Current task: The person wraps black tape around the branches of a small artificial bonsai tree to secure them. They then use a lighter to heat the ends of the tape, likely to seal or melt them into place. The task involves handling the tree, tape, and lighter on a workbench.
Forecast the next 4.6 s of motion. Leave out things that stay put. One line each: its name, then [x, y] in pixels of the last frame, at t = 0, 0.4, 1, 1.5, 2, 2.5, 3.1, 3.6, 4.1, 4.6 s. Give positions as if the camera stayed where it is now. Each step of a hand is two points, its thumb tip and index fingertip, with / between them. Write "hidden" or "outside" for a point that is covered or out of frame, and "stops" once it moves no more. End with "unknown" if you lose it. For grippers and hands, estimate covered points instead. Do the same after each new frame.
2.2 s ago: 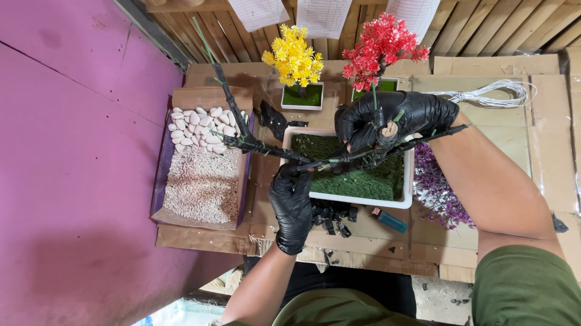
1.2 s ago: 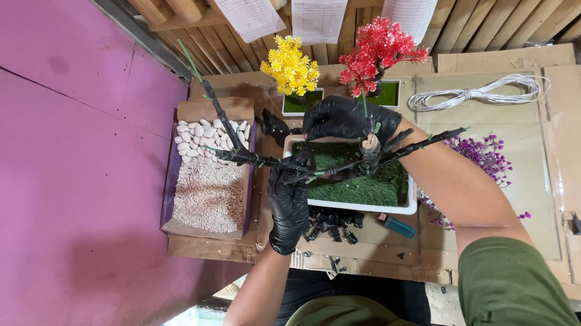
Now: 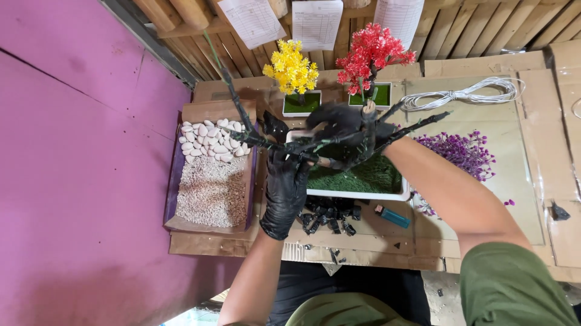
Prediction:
black tape strip: [309, 143] [323, 145] [317, 154] [314, 164] [309, 202] [313, 181] [314, 184] [314, 181] [311, 189] [314, 188]
left hand: [314, 159]/[307, 146] [316, 161]/[314, 155] [316, 168]/[310, 155] [316, 166]/[305, 155] [314, 173]/[325, 170] [314, 168]/[311, 165] [318, 170]/[316, 163] [311, 171]/[311, 171] [322, 172]/[317, 171] [315, 171]/[310, 167]
right hand: [319, 140]/[307, 129] [336, 195]/[342, 178] [305, 178]/[310, 177] [299, 186]/[300, 188] [325, 233]/[325, 232] [312, 177]/[312, 176] [315, 194]/[318, 184] [315, 174]/[318, 173] [306, 186]/[310, 179] [314, 201]/[314, 199]

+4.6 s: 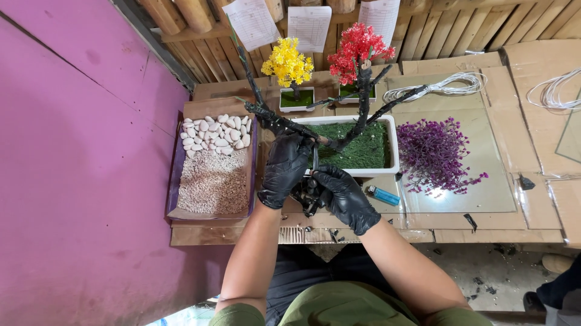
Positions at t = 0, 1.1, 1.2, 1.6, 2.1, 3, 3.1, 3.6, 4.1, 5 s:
black tape strip: [315, 158] [322, 129] [321, 129] [318, 131] [315, 128] [312, 151] [312, 155] [310, 156] [311, 161] [322, 135]
left hand: [317, 138]/[312, 138] [312, 139]/[313, 132] [311, 140]/[315, 133] [311, 145]/[306, 120] [308, 119]/[312, 114] [308, 165]/[305, 165] [306, 168]/[304, 168] [305, 184]/[300, 187] [307, 188]/[302, 189] [317, 132]/[315, 127]
right hand: [314, 174]/[315, 172] [333, 135]/[330, 131] [333, 134]/[334, 134] [334, 140]/[337, 141] [335, 139]/[337, 139] [346, 162]/[344, 141] [346, 170]/[355, 148] [301, 163]/[299, 156] [307, 171]/[308, 174] [344, 140]/[339, 135]

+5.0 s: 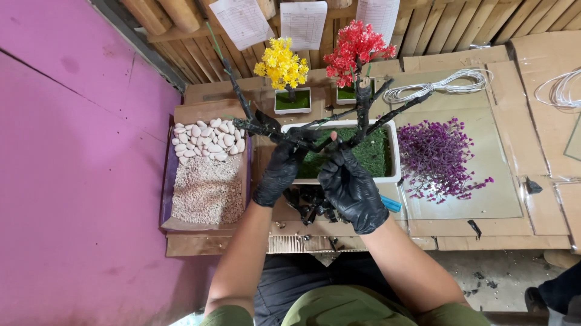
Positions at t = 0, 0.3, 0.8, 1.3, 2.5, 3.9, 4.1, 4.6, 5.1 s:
black tape strip: [320, 146] [315, 132] [304, 150] [317, 168] [325, 154] [322, 173] [321, 177] [322, 179] [326, 155]
left hand: [314, 142]/[311, 136] [305, 132]/[312, 128] [318, 147]/[313, 136] [318, 181]/[312, 183] [310, 140]/[312, 133] [320, 185]/[315, 187] [321, 199]/[314, 206] [309, 193]/[311, 192] [335, 157]/[329, 153]
right hand: [343, 151]/[337, 146] [335, 147]/[330, 144] [353, 154]/[334, 137] [324, 183]/[330, 165] [344, 162]/[337, 149] [352, 194]/[354, 177] [326, 187]/[326, 167] [328, 176]/[324, 171] [344, 165]/[340, 158]

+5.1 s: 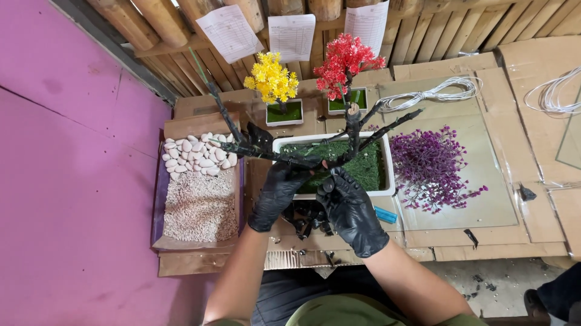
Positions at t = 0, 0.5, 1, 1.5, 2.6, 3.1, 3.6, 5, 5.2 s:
black tape strip: [315, 168] [310, 166] [301, 169] [301, 160] [319, 165] [313, 177] [312, 183] [314, 187] [314, 188]
left hand: [324, 171]/[318, 166] [305, 167]/[302, 165] [307, 170]/[300, 156] [310, 145]/[317, 143] [311, 174]/[314, 158] [314, 175]/[311, 159] [317, 176]/[314, 162] [318, 213]/[312, 212] [314, 213]/[306, 213]
right hand: [333, 179]/[330, 171] [332, 177]/[328, 164] [339, 183]/[334, 170] [335, 175]/[330, 168] [340, 200]/[337, 176] [301, 194]/[304, 174] [304, 180]/[306, 177] [313, 200]/[315, 202] [313, 202]/[314, 205]

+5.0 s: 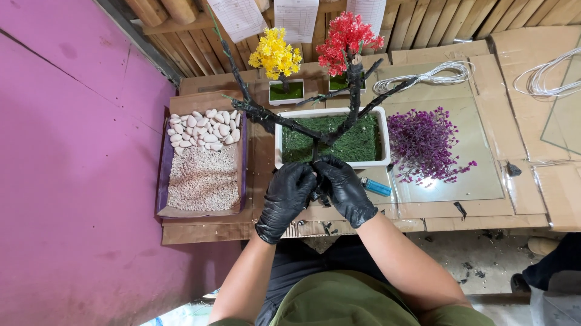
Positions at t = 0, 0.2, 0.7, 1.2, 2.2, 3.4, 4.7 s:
black tape strip: [315, 152] [315, 153] [319, 138] [314, 128] [320, 135] [317, 147] hidden
left hand: [318, 175]/[312, 176] [314, 175]/[307, 176] [309, 135]/[309, 129] [307, 119]/[319, 122] [309, 112]/[321, 125] [316, 154]/[312, 152] [325, 135]/[315, 130]
right hand: [314, 164]/[315, 167] [314, 166]/[314, 170] [334, 143]/[327, 137] [331, 140]/[322, 127] [336, 147]/[323, 137] [310, 140]/[310, 143] [336, 158]/[347, 137]

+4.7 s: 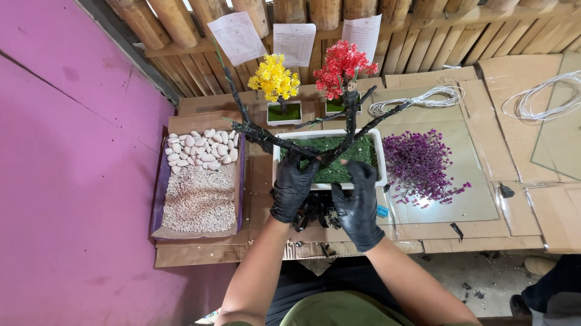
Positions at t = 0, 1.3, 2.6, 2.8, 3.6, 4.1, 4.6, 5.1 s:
blue lighter: [381, 211] [381, 211] [377, 207] [342, 179] [330, 160] [341, 171] [339, 165] [337, 164]
right hand: [334, 178]/[345, 158] [348, 220]/[351, 205] [359, 209]/[367, 188] [332, 176]/[336, 159] [321, 159]/[326, 152] [325, 176]/[340, 165] [322, 161]/[337, 167] [323, 163]/[336, 169]

